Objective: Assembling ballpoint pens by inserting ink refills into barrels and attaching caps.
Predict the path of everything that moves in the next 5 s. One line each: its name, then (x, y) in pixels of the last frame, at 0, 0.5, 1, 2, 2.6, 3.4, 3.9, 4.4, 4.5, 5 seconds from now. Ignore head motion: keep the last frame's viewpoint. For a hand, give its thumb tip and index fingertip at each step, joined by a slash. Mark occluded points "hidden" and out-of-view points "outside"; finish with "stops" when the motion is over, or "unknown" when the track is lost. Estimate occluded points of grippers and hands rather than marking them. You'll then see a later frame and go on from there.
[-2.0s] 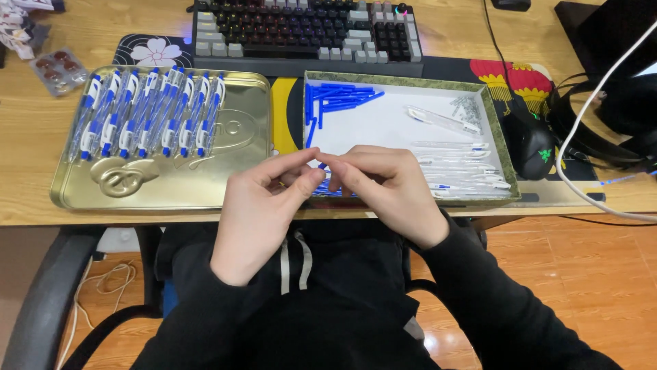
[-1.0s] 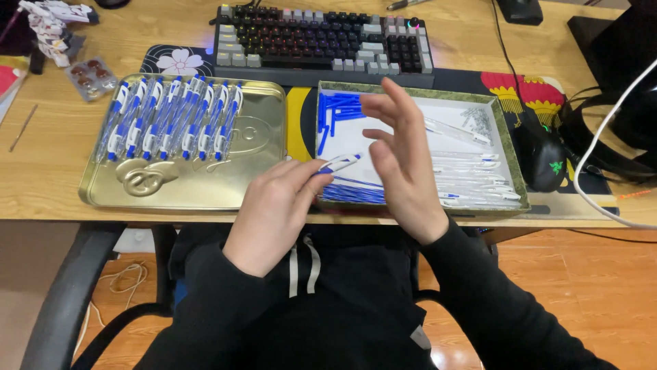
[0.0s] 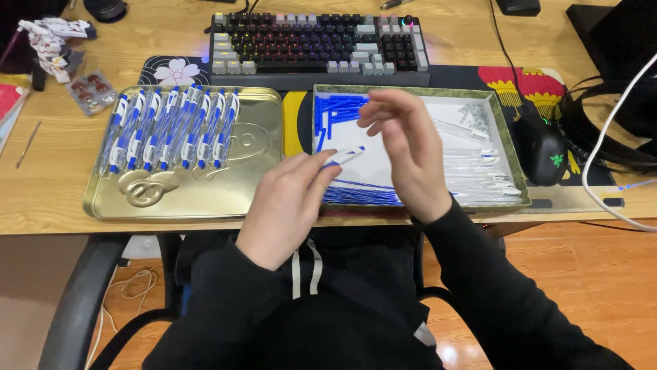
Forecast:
assembled blue and white ballpoint pen: (322, 165) (260, 114) (234, 133) (259, 141) (233, 126) stops
clear pen barrel with white clip: (464, 153) (464, 153) (464, 153) (464, 153) (459, 155) (455, 156) (443, 141) (344, 152) (330, 154) (289, 157)
left hand: (335, 172)/(335, 154) (268, 125)/(257, 122) (229, 123)/(211, 121) (253, 164)/(253, 153) (239, 142)/(235, 141) (253, 144)/(254, 141) (269, 154)/(276, 150) (331, 182)/(334, 158) (320, 178)/(320, 159) (279, 156)/(282, 142)
right hand: (388, 124)/(372, 97) (421, 96)/(409, 79) (393, 133)/(375, 129) (310, 239)/(290, 241) (428, 163)/(417, 140) (433, 163)/(429, 154) (422, 146)/(418, 138) (371, 124)/(373, 115) (372, 129)/(361, 113) (357, 168)/(360, 121)

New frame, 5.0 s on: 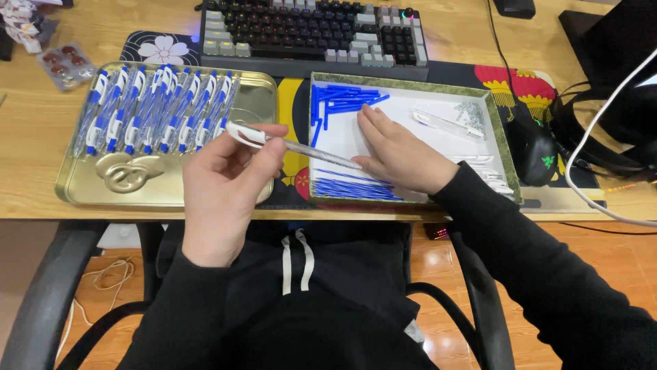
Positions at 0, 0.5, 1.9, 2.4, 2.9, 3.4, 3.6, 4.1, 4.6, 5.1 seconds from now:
clear pen barrel with white clip: (293, 146) (296, 154) (291, 182) (292, 183) (298, 183) (319, 185) (328, 196) (320, 189) (320, 184) (307, 169)
small metal spring: hidden hidden hidden hidden (465, 109) (426, 100) (375, 155) (351, 164) (348, 168) hidden
left hand: (280, 144)/(283, 130) (291, 149)/(299, 138) (287, 148)/(299, 165) (288, 149)/(302, 163) (291, 148)/(304, 163) (335, 188)/(340, 162) (344, 199)/(348, 186) (338, 189)/(338, 176) (335, 187)/(338, 173) (319, 170)/(315, 147)
right hand: (354, 162)/(359, 114) (341, 163)/(338, 121) (455, 110)/(456, 116) (456, 106)/(454, 108) (460, 106)/(462, 103) (430, 103)/(427, 103) (385, 160)/(372, 158) (358, 166)/(349, 164) (350, 171)/(332, 170) (355, 196)/(355, 181)

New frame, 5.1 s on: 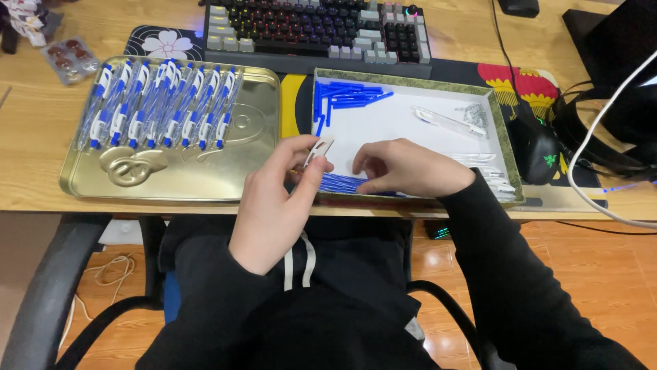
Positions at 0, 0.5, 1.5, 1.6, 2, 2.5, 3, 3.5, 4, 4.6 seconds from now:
clear pen barrel with white clip: (311, 162) (305, 163) (293, 173) (294, 175) (314, 191) (301, 186) (303, 186) (311, 200) (307, 186) (305, 185)
thin blue ink refill: hidden (359, 182) (372, 150) (372, 151) (358, 178) hidden hidden hidden hidden hidden
blue plastic plunger cap: hidden hidden hidden hidden hidden hidden (371, 107) (384, 124) (372, 117) (344, 169)
left hand: (323, 164)/(318, 142) (317, 164)/(316, 142) (322, 167)/(322, 163) (322, 170)/(321, 164) (346, 190)/(345, 175) (339, 180)/(332, 177) (337, 182)/(331, 180) (345, 196)/(341, 194) (338, 183)/(336, 176) (332, 175)/(338, 169)
right hand: (358, 192)/(357, 177) (362, 183)/(363, 184) (383, 146)/(383, 149) (384, 149)/(385, 149) (355, 190)/(352, 181) (382, 125)/(378, 105) (374, 123)/(370, 108) (388, 126)/(383, 124) (368, 127)/(366, 122) (351, 171)/(332, 167)

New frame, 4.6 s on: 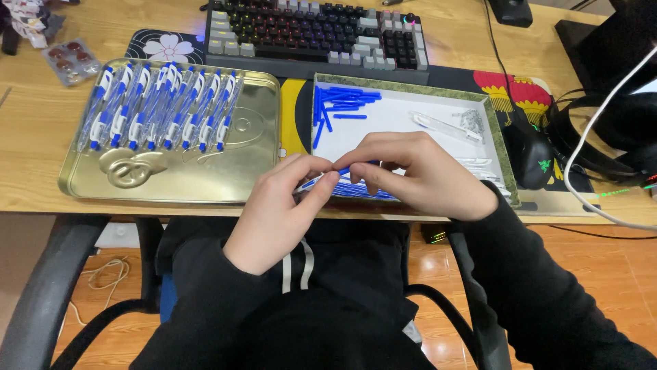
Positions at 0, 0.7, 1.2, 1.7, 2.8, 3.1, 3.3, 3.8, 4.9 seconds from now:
clear pen barrel with white clip: (306, 186) (302, 188) (299, 183) (303, 183) (333, 180) (324, 174) (312, 158) (312, 156) (274, 139)
blue plastic plunger cap: (345, 171) (352, 144) (351, 153) (345, 164) (374, 170) (363, 166) (348, 145) (347, 142) (303, 117)
left hand: (333, 177)/(339, 171) (332, 174)/(336, 168) (332, 173)/(341, 164) (334, 175)/(343, 167) (339, 184)/(341, 173) (331, 180)/(333, 166) (309, 164)/(316, 154) (307, 161)/(318, 154) (280, 145)/(278, 137)
right hand: (352, 172)/(333, 169) (351, 159)/(339, 151) (345, 163)/(343, 148) (352, 166)/(351, 157) (355, 191)/(353, 107) (359, 178)/(374, 81) (404, 130)/(423, 55) (400, 119)/(384, 92) (319, 228)/(314, 233)

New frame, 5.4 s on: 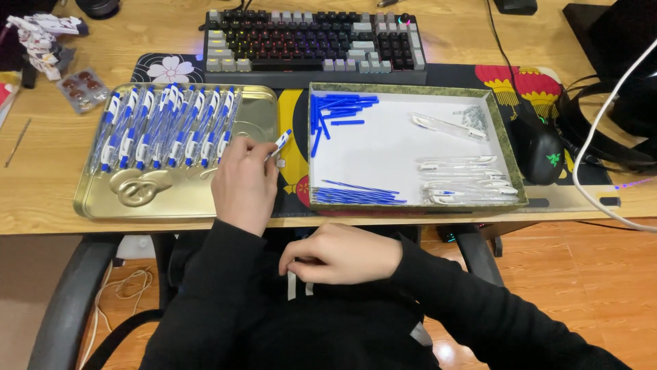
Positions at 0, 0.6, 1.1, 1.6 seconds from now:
clear pen barrel with white clip: (269, 155) (261, 132) (240, 115) (239, 115)
blue plastic plunger cap: (287, 134) (270, 105) (245, 90) (242, 91)
left hand: (271, 162)/(274, 152) (269, 137)/(268, 132) (245, 119)/(241, 121) (256, 115)/(245, 110)
right hand: (290, 267)/(289, 275) (288, 270)/(289, 278) (296, 258)/(291, 264) (407, 162)/(403, 146)

